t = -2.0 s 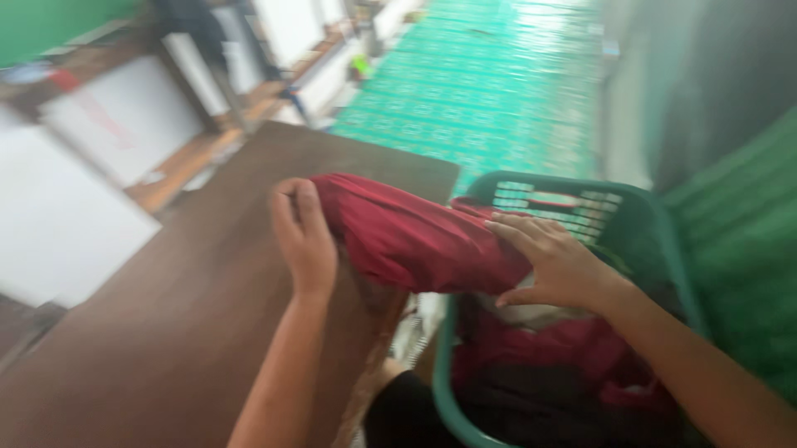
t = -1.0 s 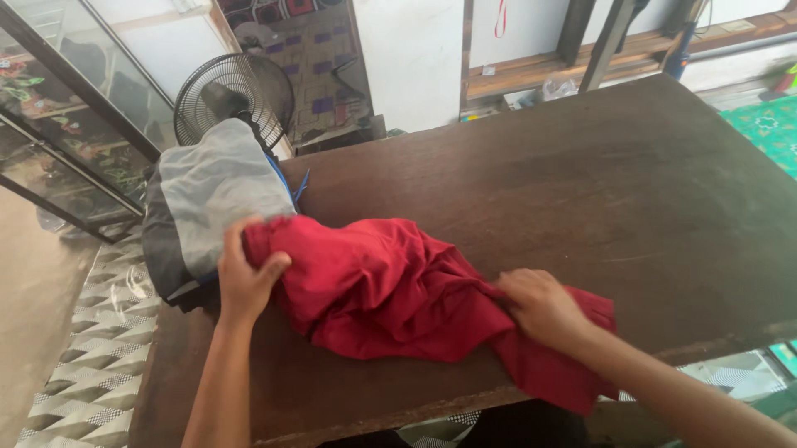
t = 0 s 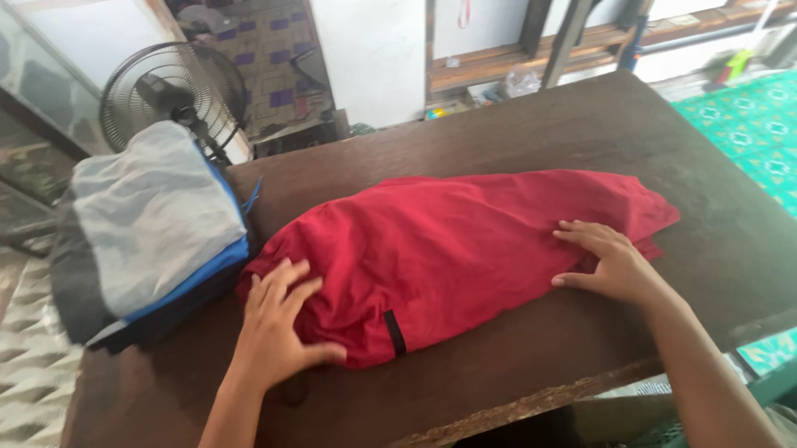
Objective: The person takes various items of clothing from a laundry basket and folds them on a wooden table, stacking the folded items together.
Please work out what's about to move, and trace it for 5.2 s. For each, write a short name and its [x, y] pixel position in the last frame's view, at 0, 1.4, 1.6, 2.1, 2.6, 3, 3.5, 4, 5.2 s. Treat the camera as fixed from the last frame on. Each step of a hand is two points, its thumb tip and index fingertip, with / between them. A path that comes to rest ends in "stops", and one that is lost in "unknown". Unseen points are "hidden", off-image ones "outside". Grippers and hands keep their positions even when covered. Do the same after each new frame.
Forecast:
red athletic shorts: [455, 255] [438, 260] [439, 263] [460, 295] [454, 230] [466, 252] [455, 249] stops
left hand: [343, 355]/[318, 283] [267, 363]/[273, 329] [268, 336]/[273, 315] [212, 229]/[214, 215] [262, 308]/[270, 288] [295, 337]/[293, 308] [382, 234]/[378, 205] [398, 221]/[386, 183] [394, 187]/[395, 183]
right hand: [558, 282]/[558, 234] [633, 291]/[623, 271] [637, 280]/[633, 271] [715, 177]/[711, 179] [688, 226]/[683, 230] [674, 276]/[662, 258] [474, 233]/[465, 199] [483, 228]/[491, 193] [635, 232]/[662, 224]

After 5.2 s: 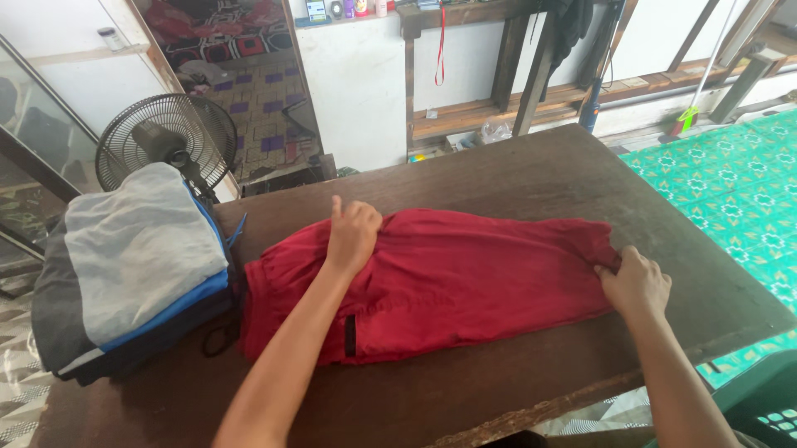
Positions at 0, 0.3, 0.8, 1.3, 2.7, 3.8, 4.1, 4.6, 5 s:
red athletic shorts: [436, 284] [435, 289] [442, 294] [417, 297] [358, 315] [391, 294] [392, 294] [389, 290] [388, 279]
left hand: [374, 228]/[375, 225] [372, 251]/[367, 219] [364, 283]/[372, 270] [348, 276]/[348, 264] [293, 277]/[305, 259] [348, 277]/[309, 284] [328, 269]/[312, 277] [349, 286]/[314, 302] [341, 263]/[322, 265]
right hand: [596, 267]/[620, 259] [603, 268]/[628, 257] [608, 272]/[646, 266] [557, 218]/[569, 190] [367, 253]/[375, 240] [421, 223]/[444, 242] [416, 256]/[437, 246] [416, 249]/[448, 249] [422, 249]/[440, 251]

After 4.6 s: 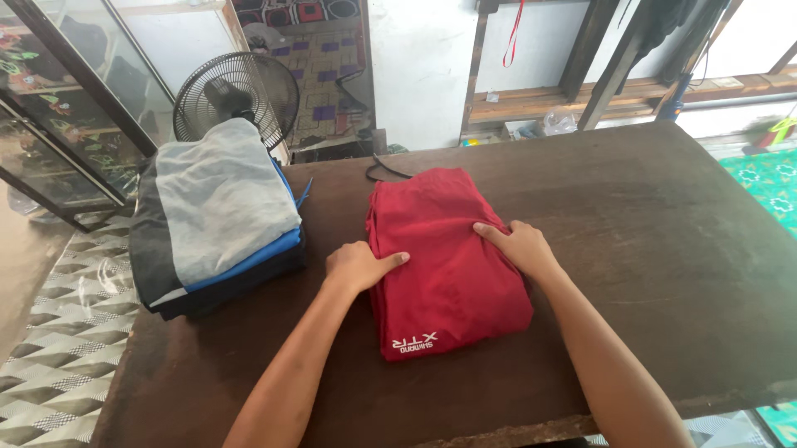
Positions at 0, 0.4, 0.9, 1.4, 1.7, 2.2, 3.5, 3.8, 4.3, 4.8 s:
red athletic shorts: [446, 265] [445, 253] [397, 207] [202, 192] [202, 189] [197, 196] stops
left hand: [406, 255]/[367, 265] [401, 231]/[379, 230] [310, 159]/[326, 155] [110, 170]/[103, 175] [102, 192]/[130, 191] [94, 202]/[75, 190] outside outside outside outside
right hand: [479, 227]/[508, 233] [483, 229]/[500, 233] [430, 138]/[425, 147] [223, 134]/[265, 150] [238, 141]/[264, 160] [296, 155]/[297, 183] outside outside outside outside

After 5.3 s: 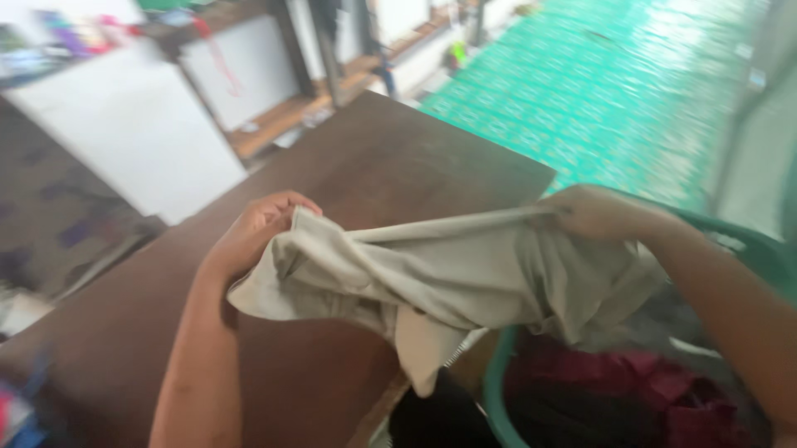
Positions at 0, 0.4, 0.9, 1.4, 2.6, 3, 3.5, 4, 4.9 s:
beige shorts: [448, 276] [240, 296] [246, 282] [256, 286] [261, 279] [253, 320] [174, 273] [217, 300] [72, 247]
left hand: [305, 213]/[315, 217] [45, 296]/[30, 295] [153, 395]/[139, 364] [146, 386]/[146, 367] [125, 445]/[165, 407] outside/[4, 276] [104, 438]/[101, 412] [143, 423]/[131, 414] outside
right hand: [551, 220]/[531, 213] [280, 244]/[286, 228] [336, 291]/[320, 261] [331, 338]/[304, 327] [399, 258]/[368, 249] [307, 139]/[292, 139] [334, 224]/[305, 217] [352, 267]/[332, 253] [267, 120]/[220, 110]

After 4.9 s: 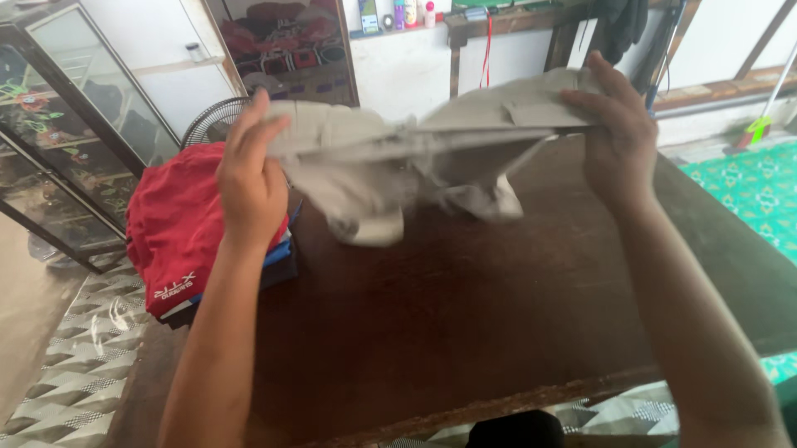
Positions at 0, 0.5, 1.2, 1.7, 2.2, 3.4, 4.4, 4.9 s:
beige shorts: [417, 156] [432, 251] [487, 295] [502, 301] [515, 259] [509, 309] [496, 302] [488, 302]
left hand: [266, 157]/[285, 125] [349, 357]/[361, 337] [361, 292]/[362, 270] [332, 316]/[345, 300] [384, 188]/[385, 179] [432, 282]/[420, 257] [385, 225]/[386, 221] [379, 226]/[377, 216]
right hand: [592, 121]/[564, 98] [579, 309]/[552, 290] [559, 342]/[559, 296] [578, 430]/[583, 384] [635, 362]/[623, 345] [625, 263]/[615, 246] [620, 254]/[622, 251] [598, 259]/[601, 231]

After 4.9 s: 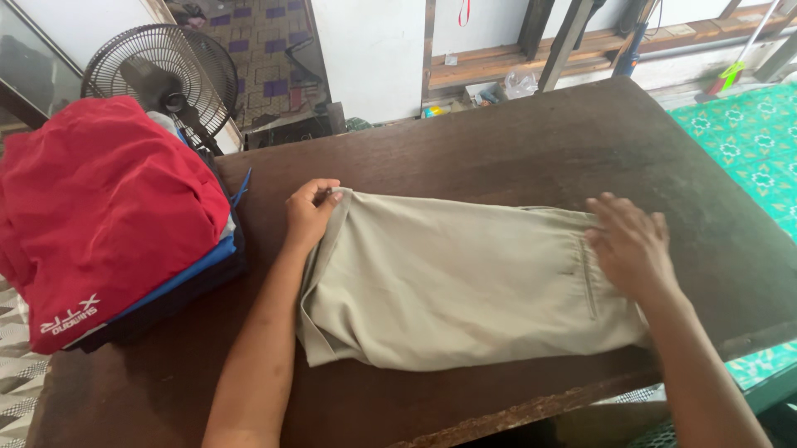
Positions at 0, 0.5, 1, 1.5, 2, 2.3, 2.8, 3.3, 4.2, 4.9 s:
beige shorts: [467, 284] [462, 278] [473, 272] [474, 263] [480, 266] [485, 264] [489, 264] [493, 262] [545, 273] [548, 269]
left hand: [339, 195]/[336, 183] [370, 214]/[366, 195] [385, 290]/[367, 274] [370, 305]/[378, 293] [383, 291]/[377, 279] [381, 290]/[379, 280] [355, 294]/[301, 255] [353, 282]/[341, 239] [528, 259]/[532, 241] [535, 320]/[534, 269]
right hand: [590, 235]/[596, 202] [561, 243]/[565, 207] [554, 243]/[556, 208] [554, 246]/[556, 210] [504, 281]/[507, 241] [400, 292]/[398, 256] [394, 287]/[392, 260] [399, 279]/[396, 258] [556, 262]/[555, 261] [562, 246]/[591, 202]

